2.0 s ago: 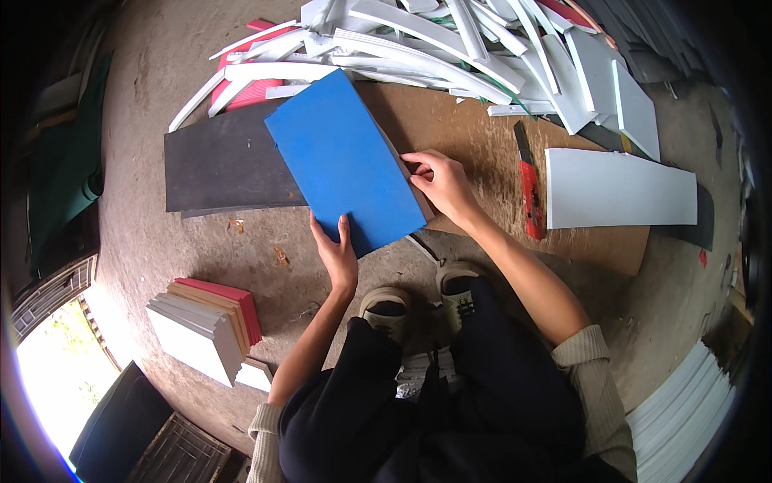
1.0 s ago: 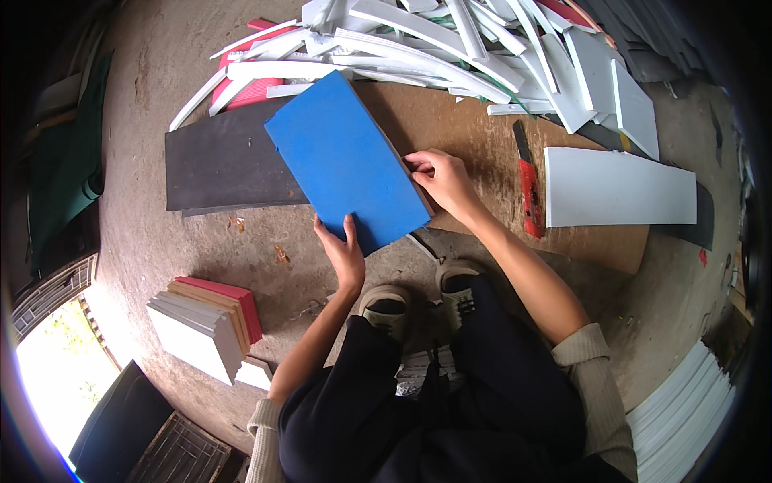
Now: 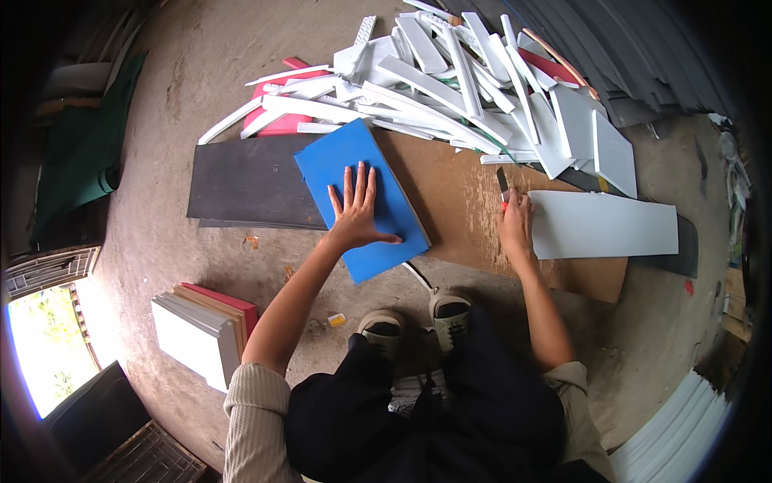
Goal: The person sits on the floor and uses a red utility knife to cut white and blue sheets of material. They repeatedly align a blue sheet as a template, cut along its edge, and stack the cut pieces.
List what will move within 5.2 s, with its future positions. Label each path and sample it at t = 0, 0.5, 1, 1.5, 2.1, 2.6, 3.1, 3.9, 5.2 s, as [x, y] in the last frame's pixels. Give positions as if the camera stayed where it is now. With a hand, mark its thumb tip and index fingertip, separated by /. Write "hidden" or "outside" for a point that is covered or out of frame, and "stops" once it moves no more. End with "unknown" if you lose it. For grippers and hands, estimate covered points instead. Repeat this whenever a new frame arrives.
blue template sheet: [361, 200] [358, 197] [355, 199] [356, 202] [359, 200] [362, 197] [357, 196] [361, 201] [339, 188]
red utility knife: [504, 200] [415, 184] [400, 162] [452, 265] [441, 262] [420, 196] [397, 157] [442, 263] [469, 206]
right hand: [501, 207]/[513, 188] [380, 139]/[389, 137] [375, 133]/[380, 138] [426, 224]/[428, 223] [442, 278]/[446, 263] [388, 145]/[393, 144] [377, 138]/[377, 144] [443, 275]/[449, 267] [394, 175]/[397, 171]

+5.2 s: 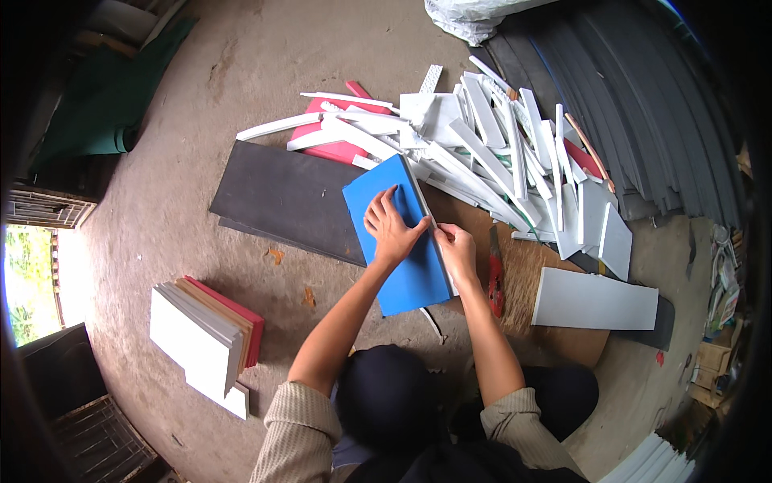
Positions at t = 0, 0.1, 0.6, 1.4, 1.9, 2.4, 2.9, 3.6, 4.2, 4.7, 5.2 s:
blue template sheet: [398, 235] [386, 231] [334, 228] stops
red utility knife: [496, 272] [496, 272] [497, 279] [525, 270] [524, 281] [514, 283] [511, 279] [513, 269] [503, 265] [496, 291] [542, 289]
white rectangular foam sheet: [427, 217] [428, 219] [446, 191] [447, 257] [452, 257] [454, 265] [455, 265] [451, 265] [450, 267] [446, 260] [464, 258]
left hand: [428, 220]/[391, 188] [415, 215]/[384, 181] [431, 161]/[413, 136] [458, 230]/[451, 183] [486, 215]/[488, 193] [480, 218]/[488, 195] [480, 221]/[487, 195] [491, 235]/[488, 206] [487, 233]/[487, 210] [482, 224]/[473, 202] [453, 184]/[428, 146]
right hand: [438, 230]/[439, 226] [447, 222]/[449, 218] [493, 232]/[500, 225] [510, 269]/[512, 265] [507, 293]/[523, 274] [500, 292]/[516, 271] [498, 288]/[510, 276] [502, 267]/[514, 253] [492, 270]/[501, 265] [491, 296]/[499, 290] [518, 290]/[534, 278]

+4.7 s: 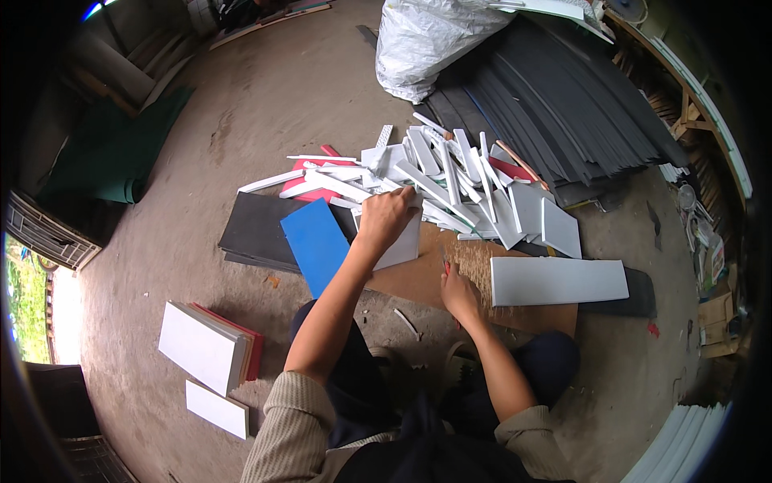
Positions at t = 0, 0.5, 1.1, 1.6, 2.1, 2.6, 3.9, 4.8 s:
red utility knife: [446, 268] [477, 252] [468, 262] [443, 258] [408, 233] [406, 231] [422, 252] [417, 246]
white rectangular foam sheet: [398, 239] [410, 236] [413, 235] [394, 262] stops
left hand: [417, 210]/[408, 197] [389, 181]/[374, 166] [408, 224]/[390, 181] [406, 259]/[391, 233] [400, 243]/[389, 220] [399, 241]/[390, 219] [408, 251]/[390, 220] [408, 252]/[389, 220]
right hand: [444, 274]/[453, 272] [460, 260]/[473, 251] [455, 255]/[462, 263] [434, 253]/[442, 258] [404, 234]/[410, 230] [406, 235]/[411, 232] [421, 249]/[424, 247] [417, 245]/[423, 244]

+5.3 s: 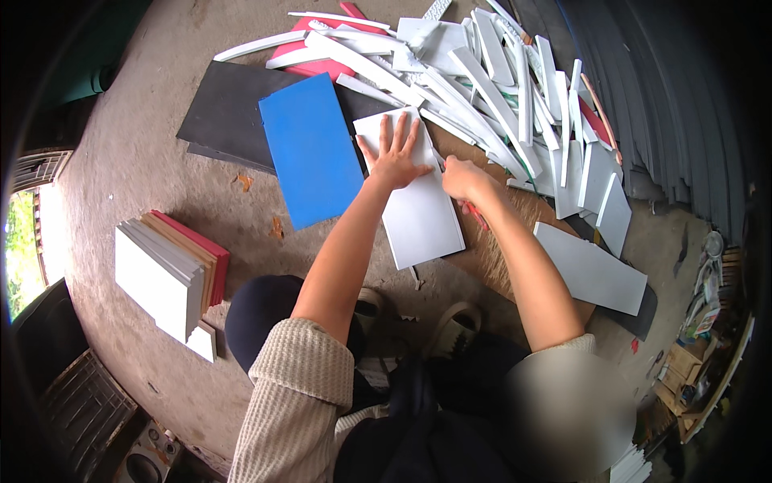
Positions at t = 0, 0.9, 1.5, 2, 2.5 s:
red utility knife: [462, 196] [472, 242] [470, 264] [473, 278] [501, 271]
right hand: [447, 174]/[454, 171] [463, 222]/[469, 219] [472, 266]/[473, 265] [470, 284]/[477, 280] [498, 250]/[499, 254]

